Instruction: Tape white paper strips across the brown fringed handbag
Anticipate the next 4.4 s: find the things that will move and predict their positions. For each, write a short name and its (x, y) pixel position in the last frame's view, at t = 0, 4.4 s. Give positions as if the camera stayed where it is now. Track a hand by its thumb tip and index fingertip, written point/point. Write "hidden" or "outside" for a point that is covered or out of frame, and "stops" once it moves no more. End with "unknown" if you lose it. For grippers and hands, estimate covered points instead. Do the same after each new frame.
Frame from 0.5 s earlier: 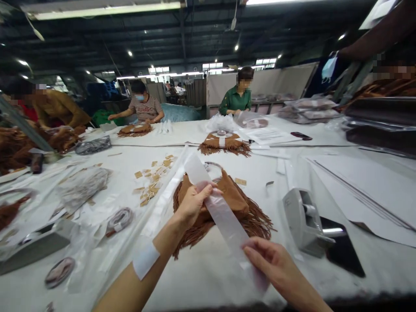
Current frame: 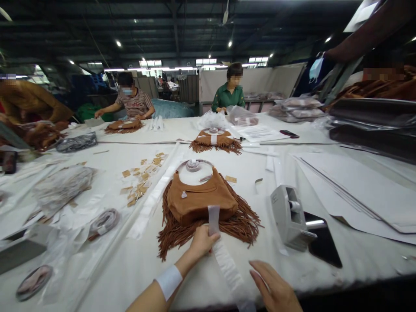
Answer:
long translucent white paper strip: (222, 256) (206, 241)
left hand: (217, 234)/(215, 240) (197, 238)/(192, 217)

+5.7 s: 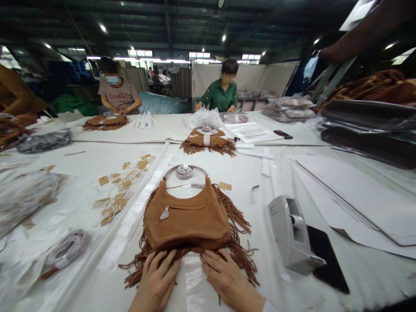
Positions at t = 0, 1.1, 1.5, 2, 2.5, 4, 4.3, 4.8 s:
left hand: (165, 275)/(182, 262) (189, 229)/(183, 234) (185, 222)/(181, 230) (183, 230)/(183, 232) (182, 231)/(181, 233) (186, 272)/(187, 235) (185, 259)/(185, 240) (187, 250)/(182, 244)
right hand: (216, 275)/(202, 267) (204, 222)/(205, 225) (195, 225)/(200, 230) (192, 226)/(194, 229) (184, 234)/(189, 232) (206, 252)/(206, 238) (203, 253)/(204, 241) (207, 243)/(206, 246)

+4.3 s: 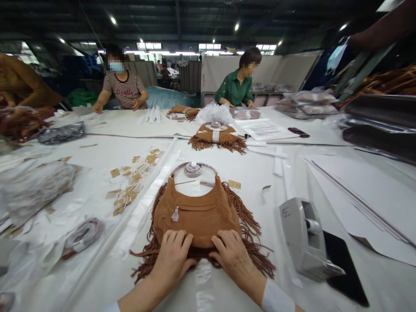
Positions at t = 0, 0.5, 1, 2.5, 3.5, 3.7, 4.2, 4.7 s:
left hand: (192, 255)/(193, 237) (194, 247)/(190, 240) (197, 249)/(195, 243) (197, 225)/(197, 233) (179, 258)/(172, 244) (177, 254)/(169, 248) (175, 258)/(168, 254) (179, 257)/(177, 246)
right hand: (211, 251)/(212, 240) (214, 242)/(213, 245) (217, 250)/(209, 244) (189, 263)/(192, 245) (188, 246)/(192, 245) (190, 243)/(195, 245) (217, 260)/(215, 245) (217, 254)/(213, 243)

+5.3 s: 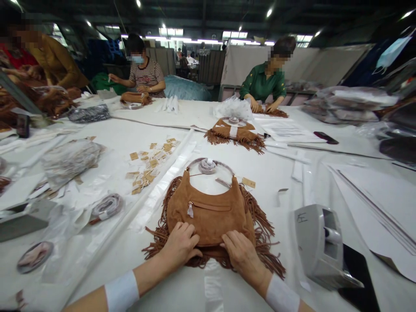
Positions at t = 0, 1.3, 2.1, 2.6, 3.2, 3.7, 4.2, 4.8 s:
brown fringed suede handbag: (209, 220) (211, 218) (210, 224) (209, 225) (209, 225) (209, 229) (209, 228) (206, 230)
left hand: (202, 253)/(195, 241) (208, 241)/(209, 239) (203, 244)/(202, 243) (188, 234)/(182, 235) (197, 257)/(203, 238) (188, 234)/(182, 237) (191, 225)/(187, 227) (188, 242)/(202, 234)
right hand: (224, 241)/(222, 242) (231, 250)/(217, 241) (228, 248)/(220, 248) (233, 238)/(233, 236) (227, 259)/(214, 237) (234, 241)/(233, 241) (234, 230)/(232, 233) (223, 250)/(211, 235)

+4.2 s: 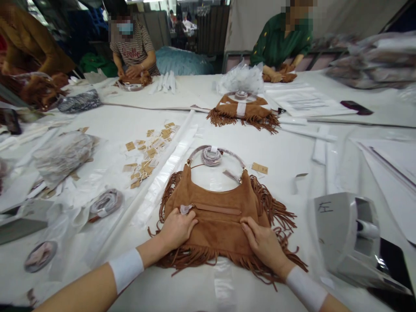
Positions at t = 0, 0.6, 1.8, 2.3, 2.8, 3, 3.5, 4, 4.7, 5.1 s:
folded white paper strip: (333, 169) (333, 169) (358, 166) (325, 163) (293, 160) (236, 209) (205, 227) (216, 228) (215, 228) (215, 225)
left hand: (195, 220)/(192, 222) (192, 239)/(208, 230) unknown
right hand: (245, 225)/(242, 227) (233, 247)/(218, 232) (360, 155)/(352, 158) unknown

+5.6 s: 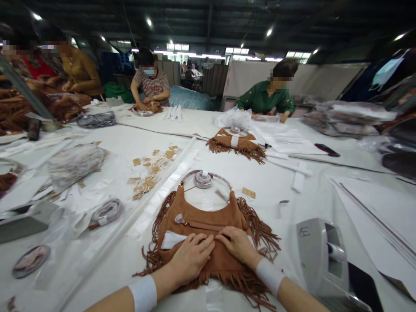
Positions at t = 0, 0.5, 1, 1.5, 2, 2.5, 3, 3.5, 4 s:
long translucent white paper strip: (214, 295) (208, 198) (211, 193) (204, 181) (208, 226) (209, 227) (209, 227) (206, 231) (210, 238)
left hand: (208, 255)/(215, 243) (210, 254)/(216, 241) (209, 253)/(216, 241) (209, 252)/(216, 240) (208, 257)/(216, 245) (204, 256)/(213, 246) (209, 276)/(213, 250) (209, 280)/(213, 256) (209, 283)/(216, 262)
right hand: (218, 232)/(219, 236) (207, 201)/(210, 201) (207, 198)/(209, 195) (207, 182)/(206, 183) (216, 247)/(206, 241) (217, 258)/(205, 252) (217, 267)/(207, 258) (208, 242)/(203, 231) (382, 310)/outside

